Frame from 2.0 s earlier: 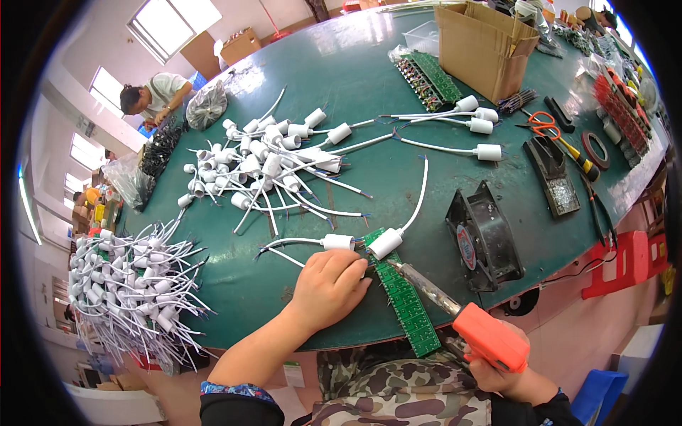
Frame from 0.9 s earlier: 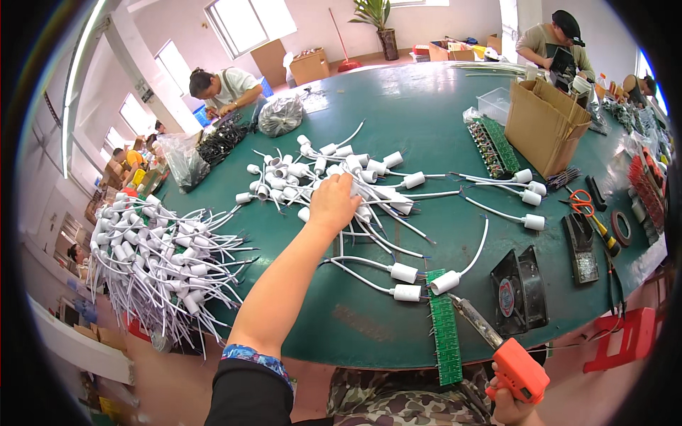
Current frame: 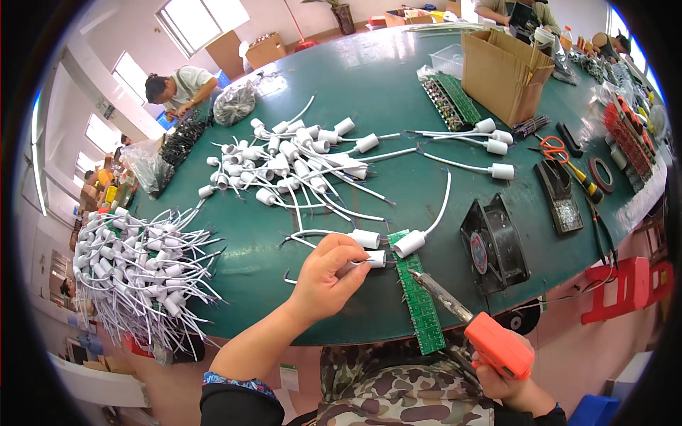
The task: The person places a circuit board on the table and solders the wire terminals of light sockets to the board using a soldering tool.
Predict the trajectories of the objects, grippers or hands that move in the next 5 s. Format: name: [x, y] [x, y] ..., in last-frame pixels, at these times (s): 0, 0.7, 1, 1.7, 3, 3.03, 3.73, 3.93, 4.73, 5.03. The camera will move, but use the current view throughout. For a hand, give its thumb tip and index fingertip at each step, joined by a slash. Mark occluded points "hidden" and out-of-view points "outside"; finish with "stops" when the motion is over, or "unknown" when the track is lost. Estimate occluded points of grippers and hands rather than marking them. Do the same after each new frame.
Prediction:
orange soldering gun: [494, 342] [486, 335] [481, 331] [475, 329] [482, 334] [481, 334] [474, 330] [473, 331] [482, 338] [482, 337]
white light socket with wire: [350, 267] [375, 269] [377, 269] [377, 270] [380, 270] [380, 270] hidden hidden hidden hidden
left hand: [365, 269]/[366, 259] [385, 282]/[391, 274] stops
right hand: [477, 361]/[478, 352] [462, 365]/[483, 331] [459, 363]/[479, 327] [455, 360]/[475, 325] [460, 367]/[481, 330] [460, 366]/[480, 329] [456, 359]/[478, 324] [454, 360]/[477, 325] [459, 370]/[480, 334] [460, 370]/[482, 333]

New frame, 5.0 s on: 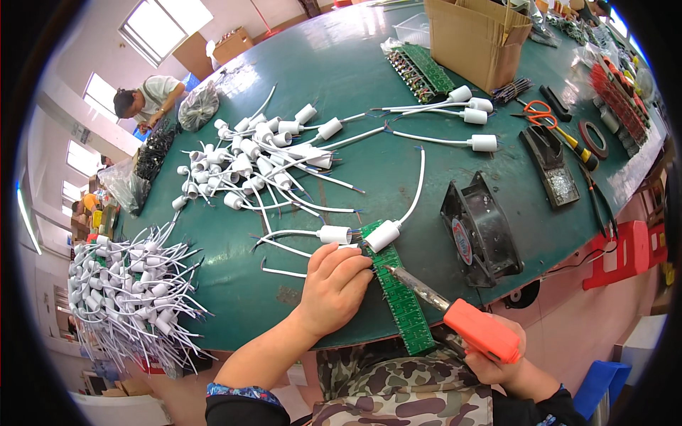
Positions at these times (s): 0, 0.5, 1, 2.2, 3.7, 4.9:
orange soldering gun: [476, 328] [481, 333] [521, 331] [530, 319] [507, 339] [475, 327]
white light socket with wire: hidden [353, 272] [345, 258] [387, 243] stops
white light socket with wire: hidden hidden hidden hidden [332, 268] [364, 276]
left hand: [364, 281]/[370, 274] [353, 290]/[352, 268] [357, 291]/[362, 275] [376, 238]/[362, 220] [348, 274]/[342, 262] [367, 285]/[374, 280]
right hand: [456, 364]/[476, 324] [457, 366]/[480, 326] [506, 356]/[497, 323] [503, 349]/[498, 310] [485, 364]/[482, 339] [457, 358]/[472, 323]

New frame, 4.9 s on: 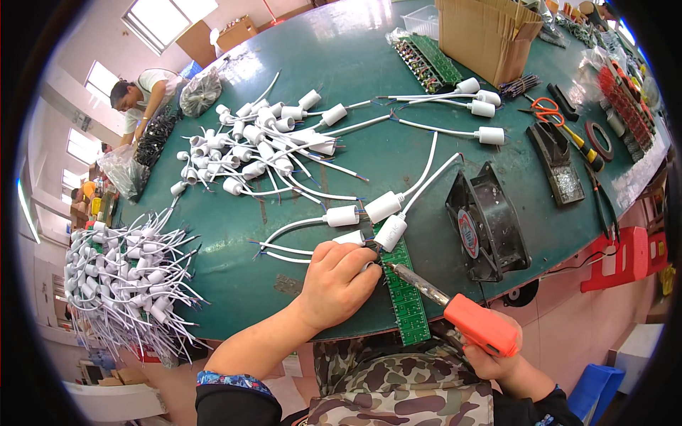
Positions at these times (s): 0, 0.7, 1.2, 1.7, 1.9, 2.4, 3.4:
orange soldering gun: [476, 323] [476, 324] [478, 324] [473, 327] [472, 328] [469, 328] [489, 330]
right hand: [457, 354]/[473, 319] [455, 356]/[473, 318] [457, 359]/[478, 321] [453, 357]/[473, 321] [452, 357]/[474, 321] [451, 356]/[472, 321] [465, 361]/[488, 322]

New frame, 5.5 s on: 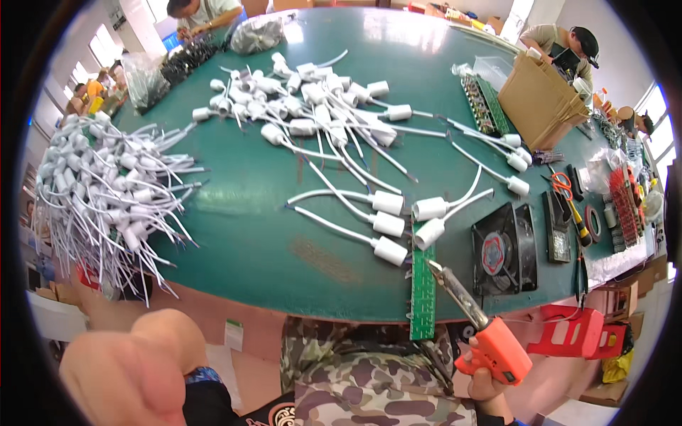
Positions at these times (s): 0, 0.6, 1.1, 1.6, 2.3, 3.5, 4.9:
orange soldering gun: [499, 347] [485, 341] [491, 349] [484, 355] [476, 349] [466, 347] [465, 350]
white light socket with wire: [273, 133] [269, 129] [345, 222] [364, 240] [384, 258] [382, 264] hidden
right hand: [482, 373]/[485, 341] [469, 361]/[468, 339] [472, 368]/[469, 352] [452, 376]/[476, 346] [463, 363]/[464, 357] [441, 372]/[466, 342] [439, 375]/[467, 345]

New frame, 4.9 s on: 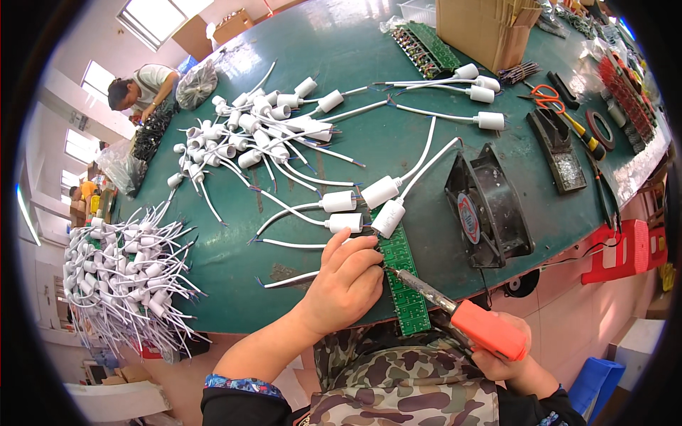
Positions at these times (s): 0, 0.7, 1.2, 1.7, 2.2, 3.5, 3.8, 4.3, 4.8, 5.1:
orange soldering gun: [484, 327] [479, 329] [500, 325] [515, 315] [541, 317] [541, 307] [535, 324] [513, 336] [505, 329] [495, 326]
white light socket with wire: hidden hidden hidden [364, 264] [367, 253] [390, 220] stops
white light socket with wire: [249, 158] [249, 158] [249, 158] [249, 158] [249, 158] [256, 158] [136, 166] [357, 275] [355, 264] [356, 260]
left hand: [375, 277]/[379, 273] [375, 277]/[379, 273] [381, 276]/[383, 273] [350, 280]/[354, 257] [369, 286]/[376, 273] [258, 169]/[251, 153] [136, 170]/[118, 156] [363, 282]/[367, 266] [373, 270]/[375, 263] [373, 268]/[373, 262]
right hand: [461, 360]/[483, 322] [463, 356]/[480, 320] [486, 352]/[486, 331] [502, 344]/[497, 313] [522, 343]/[516, 312] [527, 329]/[527, 297] [518, 353]/[515, 316] [494, 353]/[492, 340] [477, 357]/[494, 321] [470, 355]/[489, 317]

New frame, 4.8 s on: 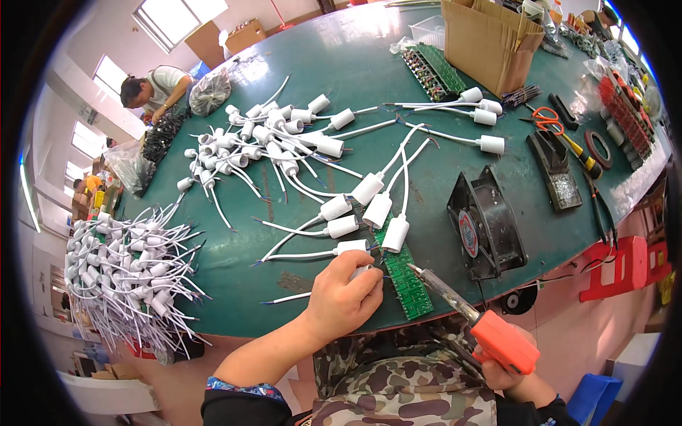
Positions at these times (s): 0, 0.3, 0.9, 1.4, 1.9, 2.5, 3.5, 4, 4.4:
orange soldering gun: [501, 340] [492, 336] [479, 329] [477, 329] [494, 330] [490, 331] [477, 332] [503, 335] [514, 337]
white light socket with wire: [360, 274] [361, 271] [364, 273] [366, 273] [368, 272] [364, 274] hidden hidden [374, 283]
right hand: [474, 367]/[491, 332] [467, 365]/[486, 328] [458, 359]/[477, 323] [456, 359]/[476, 323] [468, 362]/[487, 325] [466, 363]/[484, 326] [457, 360]/[476, 323] [476, 364]/[487, 333] [490, 362]/[493, 342]

